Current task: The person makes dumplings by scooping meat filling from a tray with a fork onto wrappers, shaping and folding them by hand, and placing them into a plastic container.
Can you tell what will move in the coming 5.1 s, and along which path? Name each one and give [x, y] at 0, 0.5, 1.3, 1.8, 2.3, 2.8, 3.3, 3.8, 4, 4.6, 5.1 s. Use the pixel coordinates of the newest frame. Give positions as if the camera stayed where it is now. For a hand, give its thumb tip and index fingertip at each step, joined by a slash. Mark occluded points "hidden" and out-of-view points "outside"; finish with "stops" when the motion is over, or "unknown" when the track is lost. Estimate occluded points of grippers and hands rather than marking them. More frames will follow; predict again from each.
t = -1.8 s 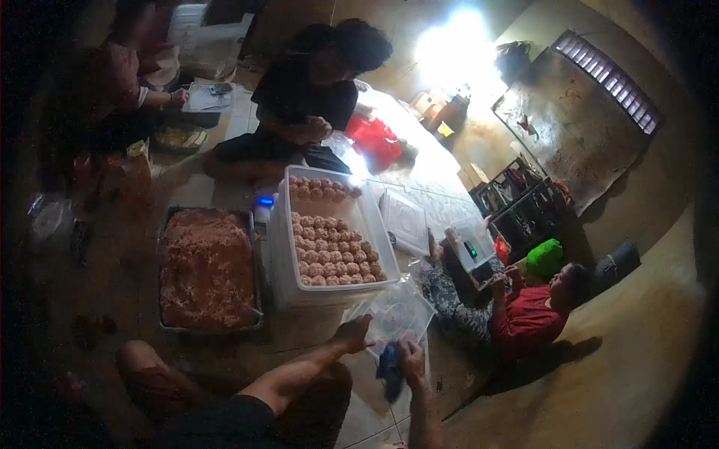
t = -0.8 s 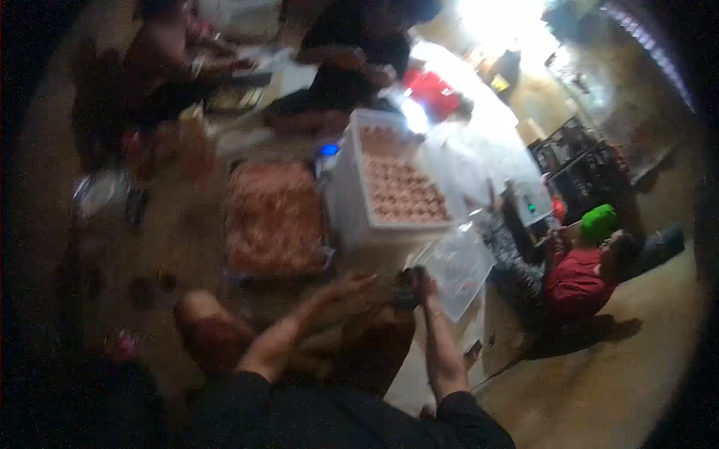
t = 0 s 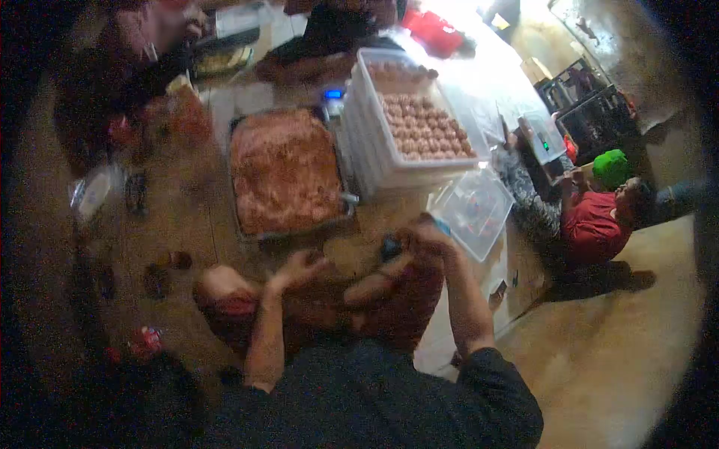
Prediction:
blue cloth: [433, 228] hidden hidden [380, 255] stops
metal fork: [344, 196] [344, 196] [344, 196] [326, 190] [333, 138] [337, 168] [318, 168] [298, 168] [302, 169] [291, 185] [306, 185]
left hand: [327, 262]/[318, 257] [467, 313]/[465, 294] [473, 306]/[482, 284] [342, 268]/[344, 264] [344, 264]/[345, 257] [331, 256]/[324, 248] [338, 253]/[335, 247] [333, 252]/[332, 251] [336, 251]/[333, 249] [333, 249]/[329, 249] [313, 236]/[327, 236]
right hand: [399, 228]/[398, 229] [374, 229]/[376, 227] [377, 234]/[379, 226] [330, 192]/[332, 183] [344, 142]/[347, 134] [333, 176]/[338, 167] [324, 176]/[321, 166] [307, 179]/[302, 171] [312, 166]/[306, 156] [302, 185]/[297, 178] [311, 184]/[313, 181]

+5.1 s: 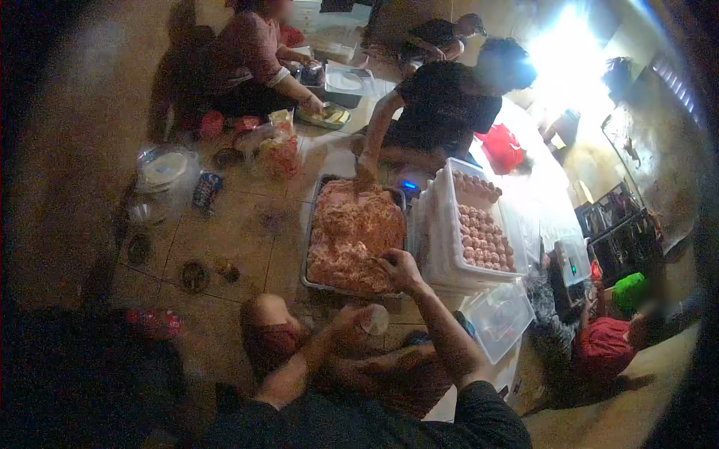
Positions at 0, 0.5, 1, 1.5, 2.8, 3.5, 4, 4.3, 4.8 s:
metal fork: [375, 258] [373, 275] [366, 296] [367, 301] [365, 308] [380, 296] [381, 291] [365, 248] [365, 248]
dumpling wrapper with meat filling: [374, 320] [367, 266] [328, 278] [344, 291] [354, 289] [345, 287] [345, 295] [344, 322] [346, 320]
left hand: [369, 302]/[378, 306] [316, 254]/[362, 249] [298, 255]/[334, 252] [312, 258]/[353, 264] [321, 265]/[350, 274] [314, 265]/[351, 272] [322, 271]/[352, 282] [326, 298]/[342, 318] [329, 294]/[353, 314]
right hand: [381, 259]/[382, 257] [385, 284]/[383, 280] [388, 309]/[383, 298] [383, 313]/[380, 299] [382, 314]/[382, 311] [384, 305]/[382, 295] [399, 293]/[397, 285] [384, 253]/[383, 249] [381, 248]/[376, 243]

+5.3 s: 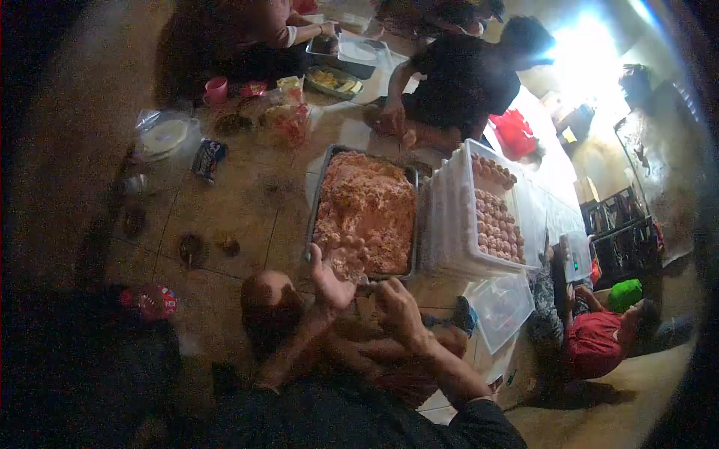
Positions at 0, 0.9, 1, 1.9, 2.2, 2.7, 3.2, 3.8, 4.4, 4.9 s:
metal fork: [366, 283] [390, 288] [383, 290] [394, 287] [395, 281] [391, 265] [395, 267] [397, 280] [388, 287] [371, 292]
dumpling wrapper with meat filling: [347, 267] [361, 282] [363, 282] [367, 260] [348, 239] [339, 237] [349, 249] [361, 263] [355, 267] [358, 268]
left hand: [308, 244]/[345, 238] [344, 246]/[377, 266] [347, 249]/[372, 267] [368, 258]/[377, 249] [357, 233]/[361, 229] [354, 232]/[359, 234] [354, 257]/[361, 241] [372, 278]/[366, 264] [368, 265]/[365, 255] [384, 280]/[370, 255]
right hand: [384, 298]/[382, 289] [404, 295]/[402, 286] [399, 294]/[398, 286] [403, 286]/[395, 284] [400, 288]/[397, 282] [385, 290]/[389, 273] [392, 283]/[388, 278] [403, 296]/[398, 290] [392, 305]/[388, 295] [372, 314]/[375, 295]

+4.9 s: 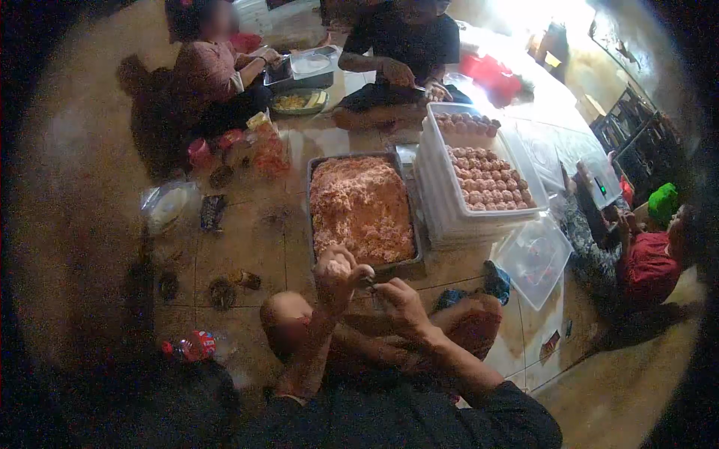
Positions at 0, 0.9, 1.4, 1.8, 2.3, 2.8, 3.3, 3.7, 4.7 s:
metal fork: [370, 285] [381, 274] [380, 267] [375, 277] [388, 272] [390, 272] [378, 293] [381, 293] [387, 278]
dumpling wrapper with meat filling: [338, 267] [332, 263] [346, 272] [357, 275] [364, 277] [363, 278] [360, 268] [373, 274] [364, 279]
left hand: [365, 271]/[348, 251] [347, 264]/[346, 255] [365, 277]/[356, 266] [376, 280]/[366, 269] [382, 288]/[373, 269] [381, 289]/[370, 274] [374, 303]/[364, 248] [385, 319]/[378, 252] [375, 288]/[377, 278]
right hand: [377, 306]/[374, 287] [393, 296]/[389, 283] [400, 285]/[399, 280] [399, 295]/[399, 289] [404, 290]/[405, 286] [408, 289]/[410, 285] [402, 296]/[402, 293] [392, 297]/[393, 294] [405, 298]/[405, 290]

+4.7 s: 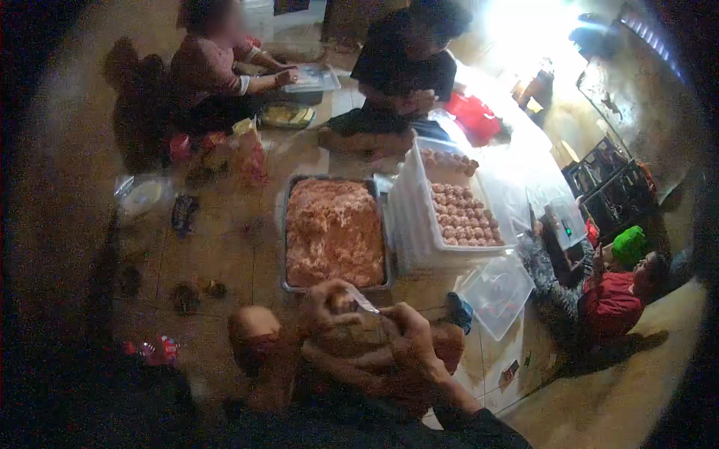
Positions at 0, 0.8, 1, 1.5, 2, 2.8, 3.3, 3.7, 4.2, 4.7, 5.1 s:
metal fork: [364, 302] [369, 301] [356, 284] [367, 273] [376, 264] [376, 264] [376, 264] [366, 261] [356, 257] [385, 202] [387, 231]
dumpling wrapper with meat filling: [340, 301] [325, 307] [320, 297] [340, 283] [490, 194] [487, 205] stops
left hand: [352, 310]/[352, 301] [343, 312]/[342, 299] [327, 297]/[331, 297] [336, 281]/[340, 270] [346, 281]/[358, 267] [286, 278]/[295, 277] [369, 320]/[367, 316] [372, 331]/[371, 324] [374, 331]/[374, 321] [373, 327]/[373, 319] [373, 324]/[372, 321]
right hand: [381, 322]/[381, 314] [386, 321]/[386, 313] [369, 296]/[370, 291] [361, 258]/[363, 242] [489, 200]/[485, 194] [494, 196]/[491, 185] [442, 274]/[435, 262] [385, 241]/[381, 235] [354, 261]/[363, 257] [394, 206]/[391, 194] [392, 238]/[391, 225]

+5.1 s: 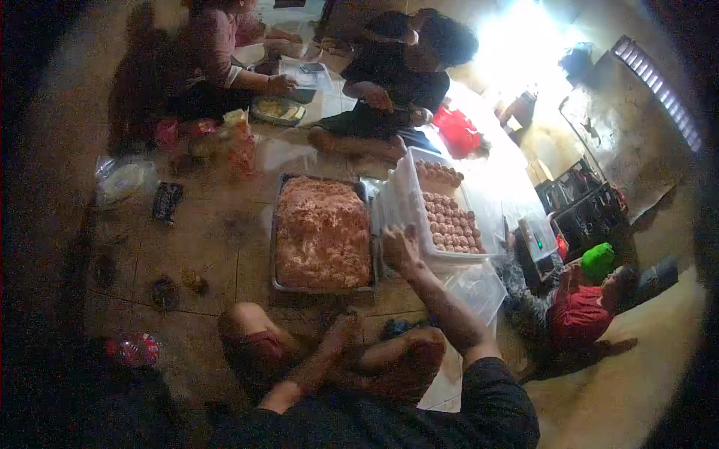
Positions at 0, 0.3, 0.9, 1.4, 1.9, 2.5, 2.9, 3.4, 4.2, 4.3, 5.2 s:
metal fork: [376, 235] [364, 225] [378, 257] [354, 280] [344, 287] [348, 292] [343, 279] [351, 251] [360, 256] [360, 252] [346, 287]
dumpling wrapper with meat filling: hidden [354, 318] [350, 294] [342, 266] [329, 273] [307, 281] [317, 285] [327, 293] [325, 294] [320, 286] [317, 272]
left hand: [359, 324]/[357, 322] [359, 328]/[353, 328] [353, 287]/[359, 285] [304, 256]/[338, 252] [288, 251]/[330, 245] [274, 260]/[310, 250] [284, 257]/[325, 255] [297, 256]/[333, 262] [302, 253]/[343, 265] [295, 255]/[336, 262] [284, 255]/[317, 246]
right hand: [382, 241]/[381, 229] [373, 221]/[375, 214] [393, 265]/[391, 258] [366, 291]/[362, 283] [355, 304]/[352, 289] [368, 305]/[364, 297] [363, 296]/[360, 278] [373, 269]/[371, 261] [369, 266]/[371, 261] [374, 265]/[374, 260] [368, 306]/[365, 295]

